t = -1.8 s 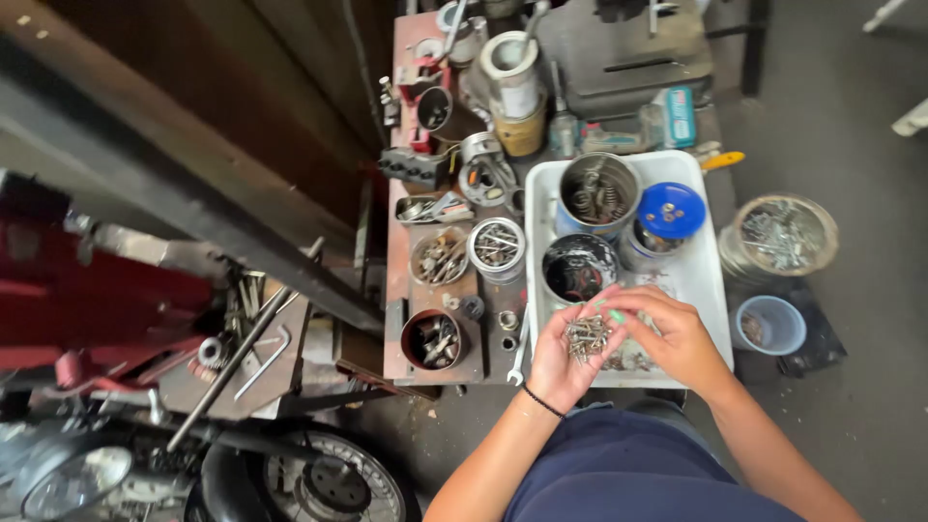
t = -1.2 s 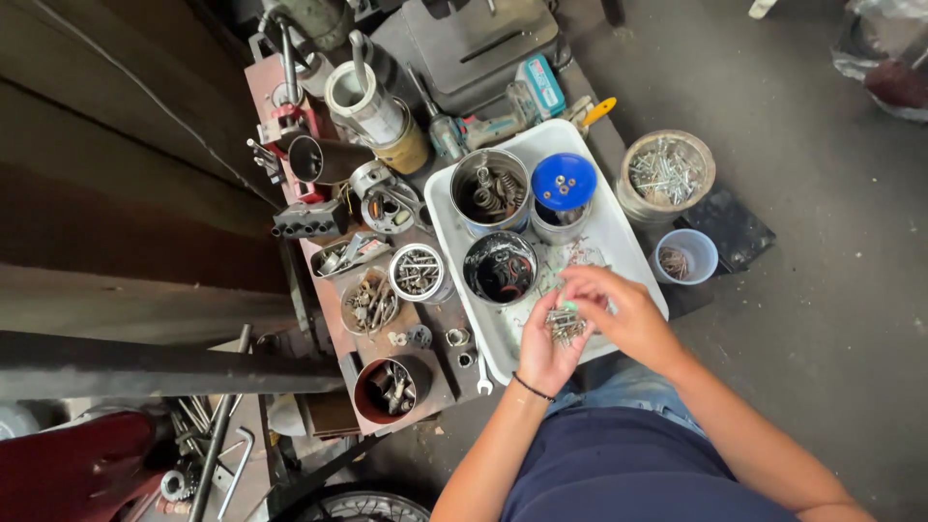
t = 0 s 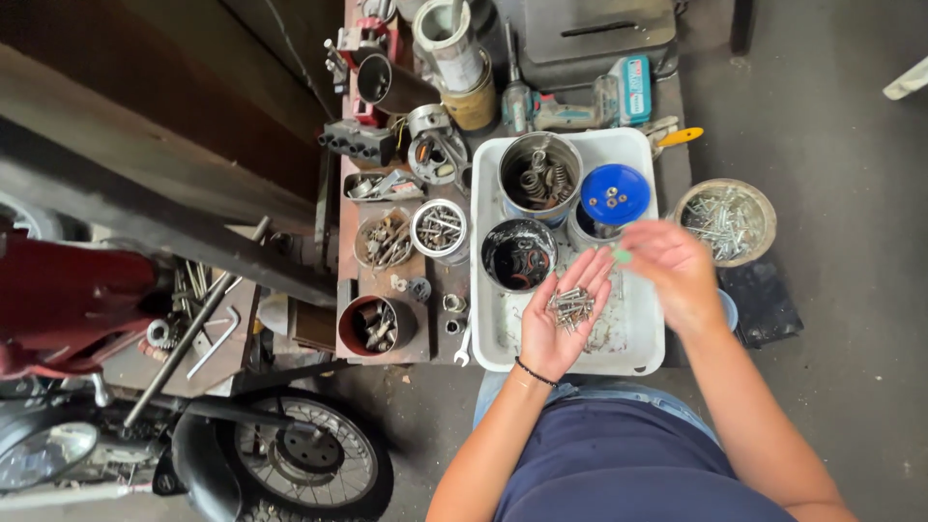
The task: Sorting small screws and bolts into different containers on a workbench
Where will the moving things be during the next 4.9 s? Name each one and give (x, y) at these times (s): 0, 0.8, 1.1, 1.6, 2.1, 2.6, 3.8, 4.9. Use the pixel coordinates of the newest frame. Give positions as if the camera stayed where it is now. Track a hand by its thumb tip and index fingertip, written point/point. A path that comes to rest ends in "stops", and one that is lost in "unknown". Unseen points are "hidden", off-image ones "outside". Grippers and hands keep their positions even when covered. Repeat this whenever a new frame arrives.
handful of small screws and bolts: (571, 306) (592, 294) (604, 299) (610, 297) (614, 294) (611, 299) (602, 297) (370, 326)
left hand: (556, 271)/(592, 250) (577, 256)/(616, 240) (600, 260)/(639, 245) (610, 262)/(649, 251) (610, 258)/(653, 242) (611, 265)/(650, 246) (599, 262)/(641, 242) (339, 314)/(346, 273)
right hand: (619, 258)/(631, 222) (623, 288)/(612, 268) (632, 294)/(619, 288) (733, 308)/(733, 298) (651, 315)/(645, 307) (632, 313)/(620, 308) (614, 310)/(603, 301) (403, 237)/(396, 211)

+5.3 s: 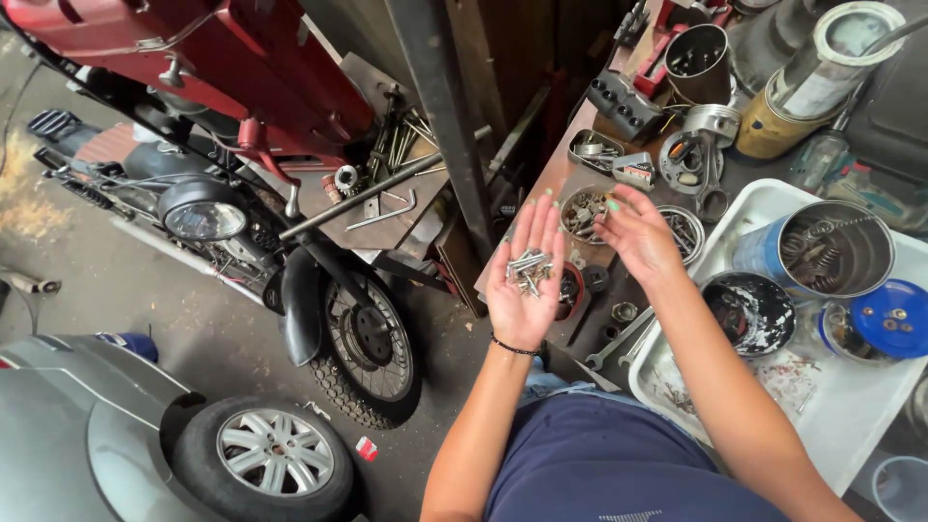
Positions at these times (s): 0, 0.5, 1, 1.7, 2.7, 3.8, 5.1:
handful of small screws and bolts: (528, 270) (491, 239) (495, 228) (494, 224) (552, 230) (568, 223) (520, 257)
left hand: (507, 243)/(528, 204) (472, 212)/(491, 177) (477, 199)/(506, 170) (475, 192)/(508, 165) (542, 198)/(574, 185) (564, 190)/(597, 176) (506, 226)/(537, 200)
right hand: (613, 208)/(617, 187) (608, 206)/(621, 183) (602, 193)/(618, 169) (588, 200)/(602, 172) (595, 192)/(595, 182) (703, 244)/(707, 227) (627, 293)/(625, 302)

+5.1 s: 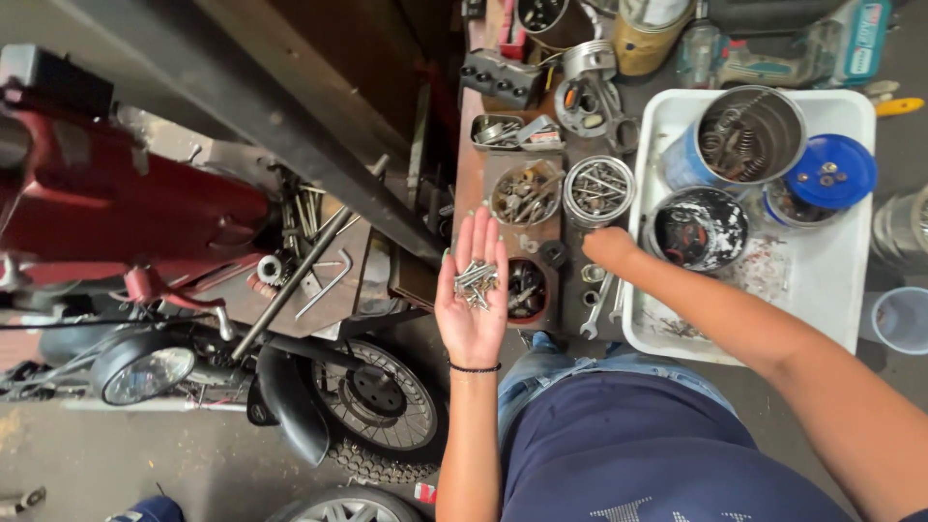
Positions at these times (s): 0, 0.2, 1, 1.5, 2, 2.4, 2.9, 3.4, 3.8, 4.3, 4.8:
handful of small screws and bolts: (476, 281) (475, 285) (469, 280) (459, 280) (459, 270) (507, 263) (654, 264) (776, 274) (808, 270) (841, 270) (811, 276)
small round gray metal part: (552, 252) (552, 252) (552, 252) (552, 252) (555, 236) (546, 187) (536, 193) stops
left hand: (448, 257)/(465, 217) (449, 259)/(468, 221) (443, 252)/(464, 214) (433, 257)/(448, 218) (433, 246)/(449, 206) (485, 234)/(509, 196) (643, 226)/(673, 197) (779, 236)/(819, 216) (814, 233)/(861, 212) (853, 238)/(894, 214) (816, 236)/(864, 224)
right hand: (591, 244)/(594, 253) (598, 246)/(602, 249) (594, 251)/(598, 251) (562, 233)/(562, 238) (564, 242)/(560, 234) (564, 179)/(553, 158) (698, 261)/(689, 246) (820, 282)/(811, 264) (887, 278)/(908, 243) outside (871, 268)/(860, 251)

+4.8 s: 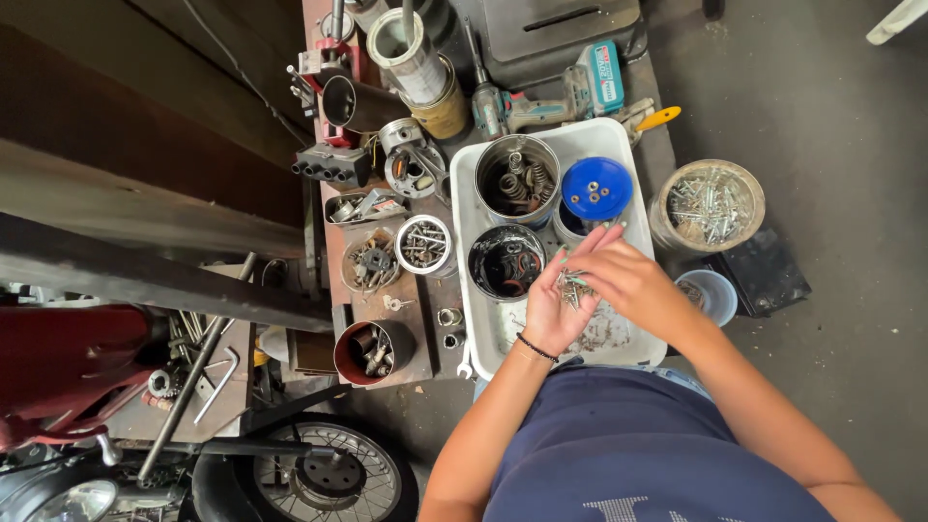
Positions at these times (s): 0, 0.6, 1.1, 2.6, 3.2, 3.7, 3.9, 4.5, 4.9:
handful of small screws and bolts: (571, 286) (566, 293) (575, 290) (575, 296) (569, 285) (565, 294) (570, 294) (568, 298) (557, 305)
right hand: (583, 274)/(565, 263) (578, 284)/(558, 275) (708, 206)/(705, 184) (751, 213)/(744, 190) (591, 311)/(562, 302) (574, 311)/(568, 285) (634, 260)/(642, 223) (585, 302)/(576, 276) (562, 312)/(542, 295)

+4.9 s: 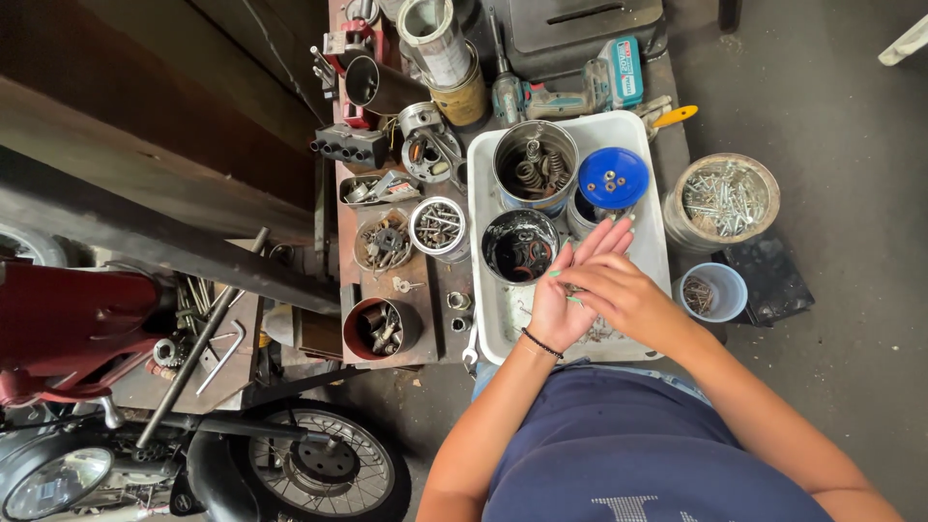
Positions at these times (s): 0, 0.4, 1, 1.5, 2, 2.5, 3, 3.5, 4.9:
handful of small screws and bolts: (571, 289) (573, 289) (570, 275) (578, 267) (584, 271) (587, 272) (586, 272) (586, 269) (571, 269)
left hand: (573, 243)/(611, 220) (572, 243)/(609, 221) (551, 238)/(584, 207) (561, 228)/(599, 201) (576, 233)/(610, 201) (576, 235)/(613, 204) (571, 234)/(611, 205) (569, 232)/(608, 202) (554, 232)/(594, 203)
right hand: (578, 292)/(559, 273) (574, 293)/(559, 264) (634, 271)/(665, 205) (708, 289)/(708, 261) (604, 281)/(605, 245) (599, 284)/(607, 250) (603, 289)/(634, 243) (638, 266)/(653, 233) (596, 254)/(583, 246)

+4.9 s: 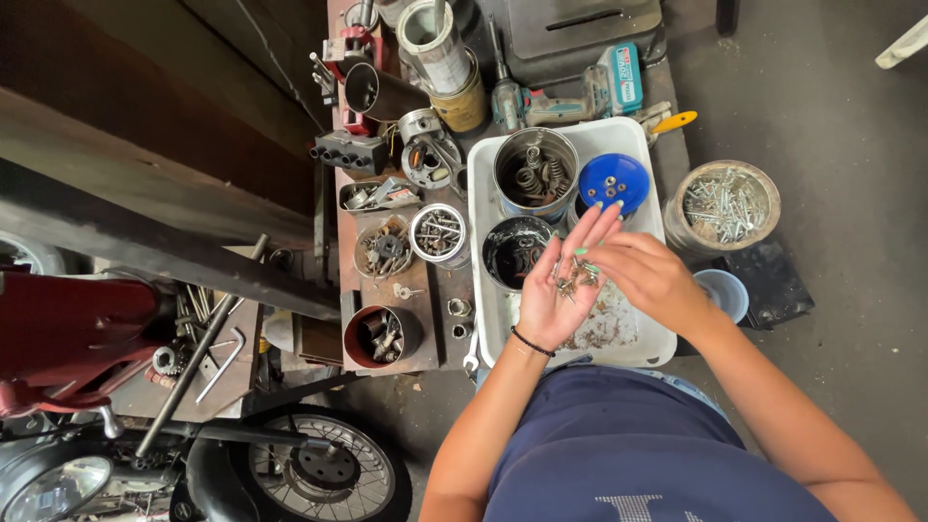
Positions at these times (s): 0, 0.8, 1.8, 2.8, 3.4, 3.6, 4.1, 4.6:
handful of small screws and bolts: (573, 276) (590, 283) (575, 283) (570, 278) (531, 288) (503, 295) (407, 322) (332, 340)
left hand: (556, 238)/(596, 209) (582, 248)/(619, 219) (571, 245)/(609, 211) (554, 241)/(590, 207) (506, 252)/(538, 215) (480, 263)/(508, 226) (380, 294)/(401, 252) (303, 315)/(322, 279)
right hand: (598, 260)/(585, 253) (741, 215)/(756, 186) (590, 286)/(581, 267) (623, 281)/(591, 280) (569, 306)/(540, 303) (528, 316)/(506, 311) (423, 317)/(408, 284) (391, 238)/(381, 227)

